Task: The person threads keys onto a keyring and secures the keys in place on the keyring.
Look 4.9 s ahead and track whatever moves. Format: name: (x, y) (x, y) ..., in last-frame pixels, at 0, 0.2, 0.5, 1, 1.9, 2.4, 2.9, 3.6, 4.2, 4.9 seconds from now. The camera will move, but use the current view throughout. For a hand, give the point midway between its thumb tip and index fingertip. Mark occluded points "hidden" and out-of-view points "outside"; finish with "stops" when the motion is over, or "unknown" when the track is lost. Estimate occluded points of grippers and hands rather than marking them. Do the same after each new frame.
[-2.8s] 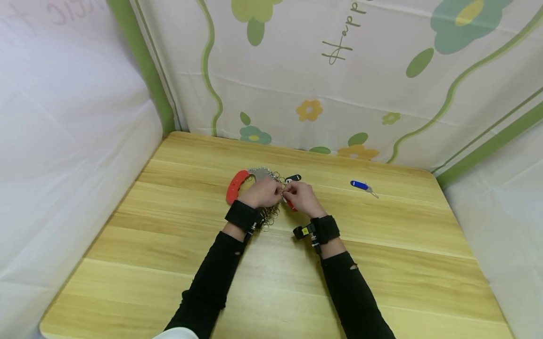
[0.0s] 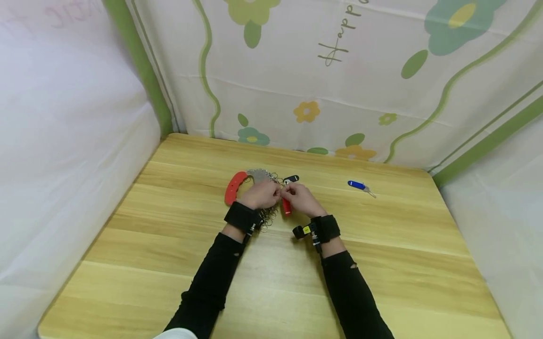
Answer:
left hand: (277, 199) (278, 199) (278, 201) (263, 198) (263, 205) (266, 209) (268, 216) (270, 216) stops
right hand: (281, 194) (281, 197) (286, 203) (287, 204) (296, 202) (338, 189) (363, 185) (366, 186) stops

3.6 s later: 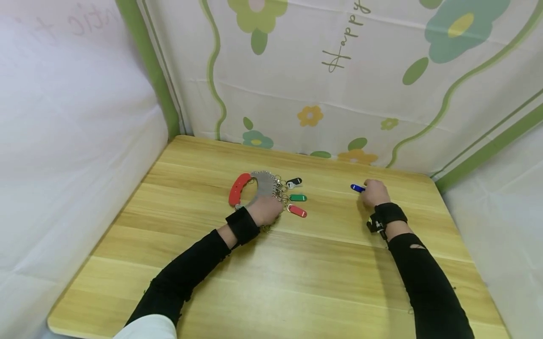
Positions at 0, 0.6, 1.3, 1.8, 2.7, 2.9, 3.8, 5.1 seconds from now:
key with blue tag: (359, 188) (358, 189) (357, 190) (352, 188) (320, 197) (312, 199) (292, 209) (292, 209)
left hand: (273, 217) (274, 219) (276, 217) (277, 221) (275, 206) (276, 206) (280, 200) (273, 201)
right hand: (368, 189) (367, 194) (369, 192) (361, 184) (315, 188) (304, 191) (282, 201) (281, 202)

